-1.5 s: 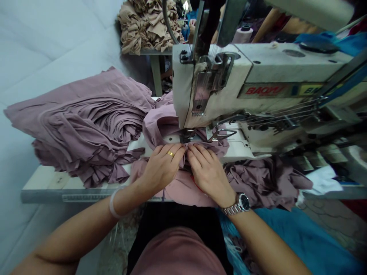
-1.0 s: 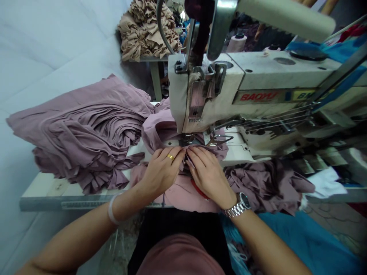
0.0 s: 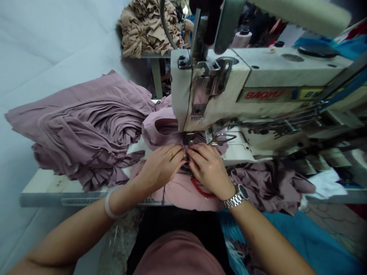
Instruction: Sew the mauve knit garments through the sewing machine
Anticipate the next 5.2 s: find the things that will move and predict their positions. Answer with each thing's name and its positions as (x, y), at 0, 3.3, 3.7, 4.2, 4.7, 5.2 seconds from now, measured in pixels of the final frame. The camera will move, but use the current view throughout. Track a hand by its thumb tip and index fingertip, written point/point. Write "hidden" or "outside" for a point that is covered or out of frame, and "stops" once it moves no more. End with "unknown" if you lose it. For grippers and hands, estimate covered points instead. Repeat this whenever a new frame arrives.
mauve knit garment: hidden (153, 122) (167, 124) (166, 132) stops
left hand: (184, 162)/(185, 152) (113, 117)/(109, 117) (150, 132)/(147, 131) (169, 164)/(168, 145) (168, 160)/(174, 157) (171, 164)/(179, 157)
right hand: (191, 158)/(186, 151) (229, 135)/(231, 137) (245, 156)/(251, 154) (200, 169)/(196, 158) (201, 166)/(191, 155) (199, 168)/(193, 154)

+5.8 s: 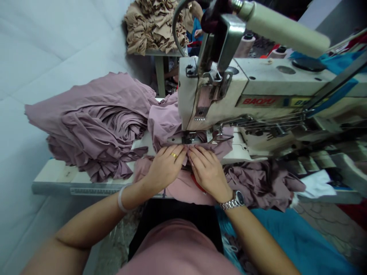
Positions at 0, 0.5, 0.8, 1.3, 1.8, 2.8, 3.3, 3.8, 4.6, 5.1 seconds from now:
mauve knit garment: (170, 131) (171, 129) (169, 128) (170, 128) (169, 125) (167, 124) hidden hidden hidden hidden
mauve knit garment: hidden hidden hidden hidden hidden (133, 98) (163, 112) (156, 117) (169, 130) (173, 137)
left hand: (180, 160)/(186, 150) (181, 158)/(187, 148) (182, 156)/(186, 146) (186, 158)/(187, 152) (185, 154)/(186, 147) (144, 111)/(142, 111) (178, 93)/(178, 91) (133, 121)/(136, 119) (154, 134)/(148, 134) (179, 158)/(186, 152)
right hand: (193, 164)/(187, 153) (192, 162)/(188, 150) (190, 158)/(188, 146) (192, 158)/(188, 151) (196, 152)/(190, 145) unknown

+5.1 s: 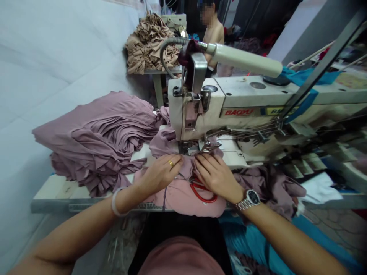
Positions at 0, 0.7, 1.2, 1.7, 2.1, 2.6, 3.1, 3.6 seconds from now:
mauve knit garment: (170, 147) (168, 147) (169, 146) (168, 145) (169, 143) (167, 140) stops
left hand: (177, 167)/(183, 161) (178, 168)/(183, 159) (177, 167)/(184, 157) (178, 165)/(183, 157) (182, 168)/(184, 163) stops
right hand: (198, 171)/(195, 160) (188, 171)/(185, 160) (188, 170)/(186, 158) (189, 167)/(185, 155) (189, 168)/(185, 162) (189, 159)/(185, 155) (192, 163)/(185, 154) (192, 163)/(186, 153)

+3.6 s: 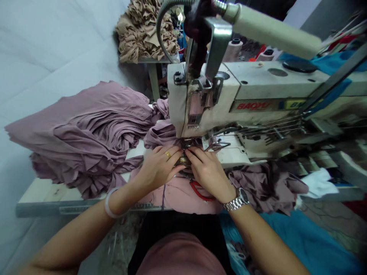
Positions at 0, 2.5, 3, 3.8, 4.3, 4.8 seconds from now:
mauve knit garment: hidden (167, 130) (167, 138) (165, 137) stops
left hand: (184, 166)/(182, 152) (126, 138)/(123, 138) (171, 161)/(168, 155) (176, 171)/(186, 158) stops

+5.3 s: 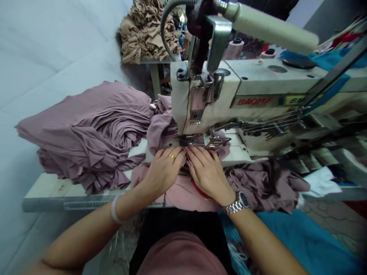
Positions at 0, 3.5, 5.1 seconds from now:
mauve knit garment: hidden (159, 123) (169, 137)
left hand: (179, 161)/(185, 151) (130, 137)/(138, 128) (154, 169)/(145, 170)
right hand: (190, 164)/(186, 150) (225, 154)/(220, 148) (256, 173)/(253, 173)

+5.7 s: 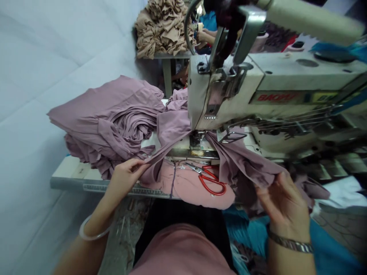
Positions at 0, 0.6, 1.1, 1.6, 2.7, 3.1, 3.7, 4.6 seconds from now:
left hand: (149, 166)/(147, 166) (185, 157)/(194, 150) (183, 158)/(193, 149) (188, 160)/(194, 148) (188, 156)/(195, 146) (190, 157)/(194, 151) (194, 155)/(194, 147) (188, 154)/(192, 146)
right hand: (278, 170)/(276, 166) (211, 159)/(203, 149) (207, 161)/(199, 150) (200, 162)/(197, 151) (198, 159)/(197, 146) (200, 160)/(196, 150) (201, 153)/(195, 146) (204, 160)/(199, 149)

